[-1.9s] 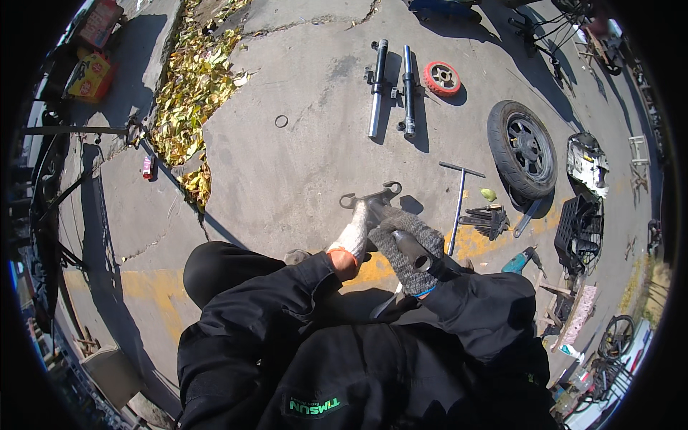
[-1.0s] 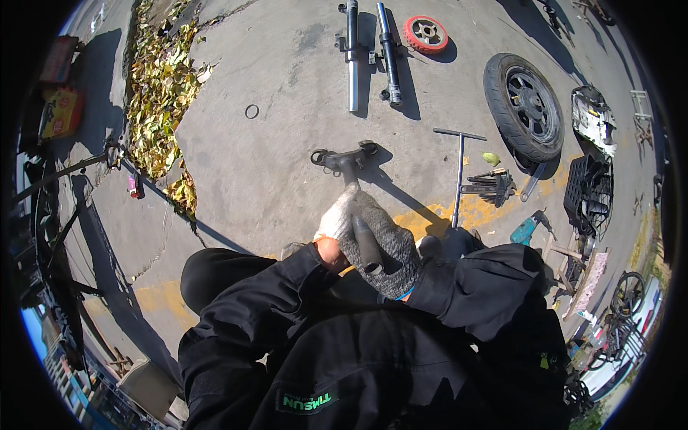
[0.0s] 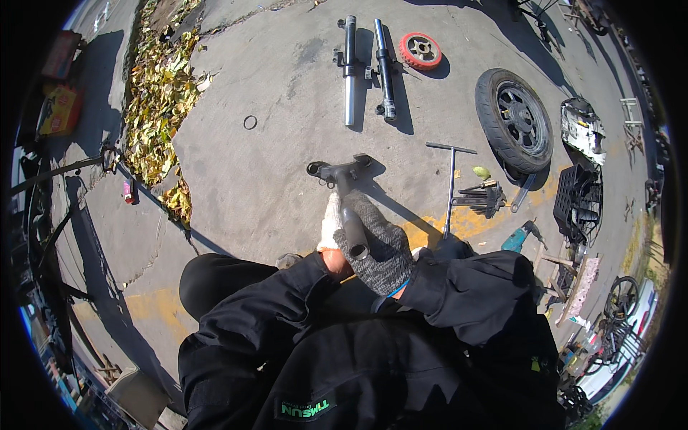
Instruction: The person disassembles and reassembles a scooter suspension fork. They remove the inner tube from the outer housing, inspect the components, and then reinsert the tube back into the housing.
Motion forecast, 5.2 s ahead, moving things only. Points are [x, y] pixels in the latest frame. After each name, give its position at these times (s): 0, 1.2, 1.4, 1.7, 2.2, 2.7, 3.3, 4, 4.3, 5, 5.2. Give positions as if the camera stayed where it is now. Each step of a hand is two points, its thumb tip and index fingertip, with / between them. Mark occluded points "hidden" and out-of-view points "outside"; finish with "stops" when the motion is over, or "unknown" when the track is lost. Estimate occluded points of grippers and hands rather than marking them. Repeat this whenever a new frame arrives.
black steering stem with fork yoke: [346, 199] [344, 201] [339, 193] [334, 188] [338, 193] [341, 191] [350, 216] stops
left hand: [336, 193]/[360, 199] [331, 197]/[349, 204] [342, 196]/[350, 198] [334, 176]/[348, 178] [331, 182]/[350, 195] [334, 181]/[353, 180] [343, 217]/[366, 233] [347, 203]/[370, 219] [347, 197]/[369, 212] [338, 204]/[371, 218] [339, 201]/[370, 217]
right hand: [341, 238]/[353, 199] [333, 233]/[344, 197] [331, 213]/[343, 179] [333, 202]/[345, 170] [324, 227]/[336, 195] [326, 226]/[343, 188] [336, 259]/[354, 219] [338, 261]/[356, 224] [342, 256]/[357, 218] [344, 263]/[360, 225] [342, 262]/[356, 224]

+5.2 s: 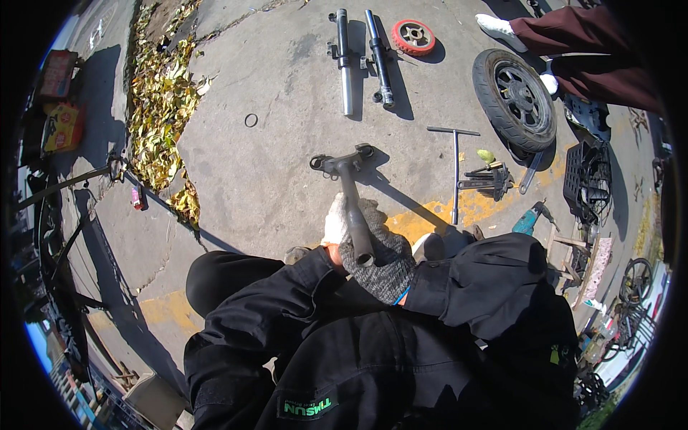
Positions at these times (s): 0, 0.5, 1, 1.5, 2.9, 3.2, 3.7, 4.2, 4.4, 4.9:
black steering stem with fork yoke: [351, 199] [352, 201] [350, 199] [337, 173] [373, 141] [428, 103] [481, 40] [445, 48] [448, 35] [449, 16]
left hand: [342, 189]/[375, 203] [342, 189]/[375, 204] [339, 190]/[374, 205] [334, 182]/[353, 180] [362, 182]/[376, 185] [386, 190]/[394, 193] [387, 193]/[393, 196] [389, 214]/[391, 221] [390, 221]/[391, 227] [378, 205]/[372, 200]
right hand: [346, 248]/[357, 208] [345, 249]/[355, 214] [344, 250]/[351, 207] [328, 205]/[336, 172] [363, 133]/[376, 129] [422, 90]/[435, 96] [494, 28]/[494, 37] [429, 79]/[447, 63] [447, 60]/[452, 52] [436, 115]/[432, 106]

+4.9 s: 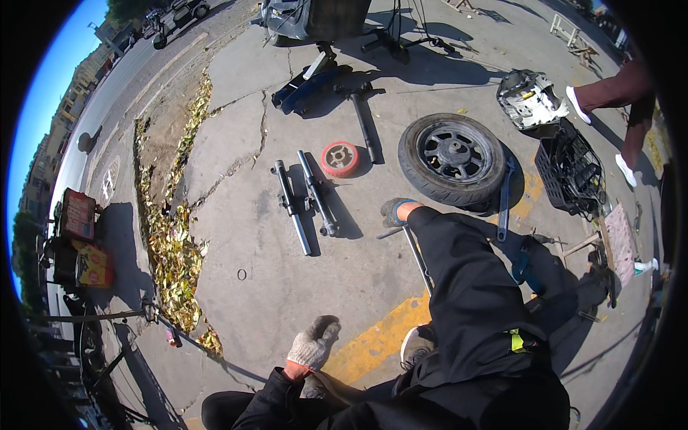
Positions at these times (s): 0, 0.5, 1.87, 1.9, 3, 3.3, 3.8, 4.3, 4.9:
left hand: [332, 324]/[333, 320] [216, 162]/[218, 158] [307, 283]/[300, 273] [306, 281]/[298, 271] [302, 269]/[277, 268] [301, 268]/[277, 267] unknown
right hand: [388, 218]/[384, 210] [363, 217]/[360, 212] [425, 233]/[427, 226] [420, 230]/[421, 223] [372, 160]/[382, 163] [371, 159]/[381, 160] [373, 161]/[383, 160] [373, 163]/[383, 160] [374, 156]/[382, 159]

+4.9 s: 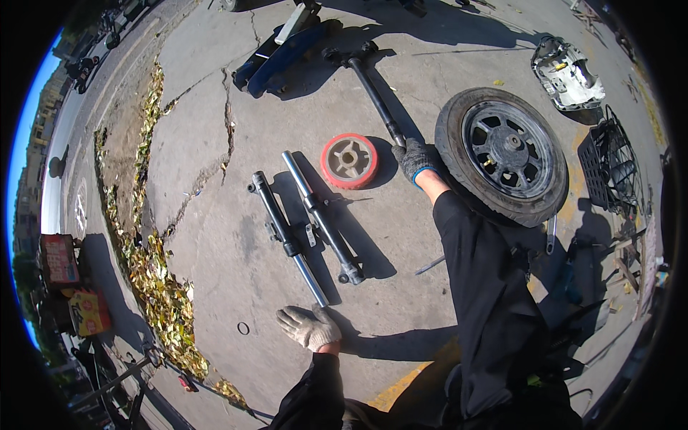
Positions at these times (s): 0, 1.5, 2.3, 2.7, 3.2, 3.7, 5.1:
black steering stem with fork yoke: [373, 95] [367, 97] [382, 111] [383, 121] stops
black and chrome fork leg: [320, 217] [320, 217] [320, 217] [320, 217] [320, 217] [315, 206] [305, 225]
right hand: [392, 147]/[402, 150] [372, 145]/[383, 153] [417, 158]/[407, 170] [400, 214]/[410, 205] [397, 217]/[401, 212] [333, 255]/[352, 228] [295, 187]/[287, 174]

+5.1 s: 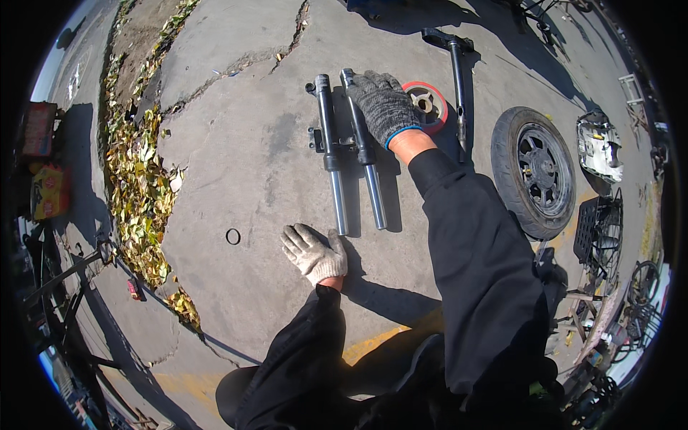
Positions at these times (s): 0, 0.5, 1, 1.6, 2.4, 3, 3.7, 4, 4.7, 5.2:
black and chrome fork leg: [363, 145] [357, 128] [386, 178] [450, 283] [434, 290] [431, 281] [560, 369] [507, 408] [527, 376] [525, 377]
black and chrome fork leg: [329, 153] [325, 140] [363, 204] [434, 306] [412, 309] [411, 303] [550, 377] [514, 406] [528, 365] [528, 365]
dusty black scooter fender: hidden hidden [532, 340] [532, 340] [532, 340] [532, 340] [532, 340] [532, 340] [532, 340] [516, 336]
left hand: [332, 232]/[294, 225] [330, 232]/[295, 223] [324, 220]/[290, 214] [315, 209]/[298, 203] [332, 265]/[306, 233] [325, 263]/[298, 225] [309, 242]/[304, 227] [307, 211]/[290, 196] [307, 223]/[296, 206] [311, 220]/[300, 199]
right hand: [366, 106]/[362, 90] [332, 194]/[371, 161] [401, 237]/[412, 208] [454, 333]/[463, 299] [429, 343]/[441, 325] [434, 331]/[443, 309] [500, 413]/[513, 399] [487, 406]/[485, 406] [514, 377]/[514, 385] [501, 351]/[499, 349]

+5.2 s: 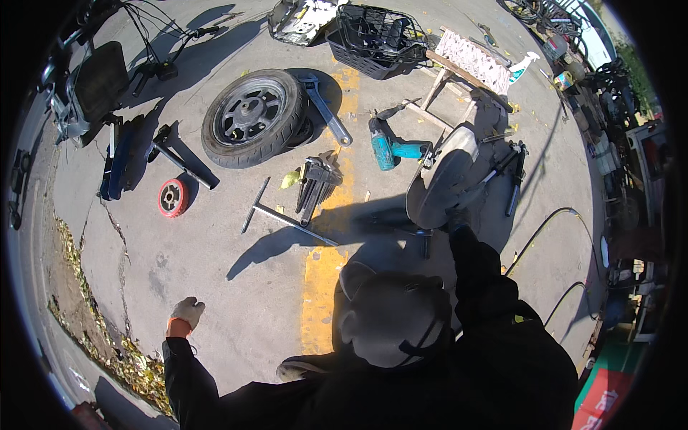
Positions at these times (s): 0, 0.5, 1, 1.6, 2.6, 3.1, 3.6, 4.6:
black steering stem with fork yoke: [183, 163] [183, 163] [183, 163] [174, 154] [473, 215] [528, 193] [523, 193] hidden
dusty black scooter fender: [442, 177] [350, 104] [335, 111] [351, 111] stops
left hand: [202, 303]/[194, 300] [204, 316]/[195, 312] [221, 282]/[199, 291] [224, 285]/[204, 294] [174, 291]/[175, 300] [167, 316]/[168, 323] [168, 301]/[168, 304] [179, 314]/[178, 322]
right hand: [444, 204]/[448, 202] [367, 120]/[370, 118] [284, 167]/[277, 145] [204, 174]/[209, 171] [452, 261]/[454, 268] [513, 203]/[515, 210] [515, 204]/[518, 208] [291, 286]/[282, 268]

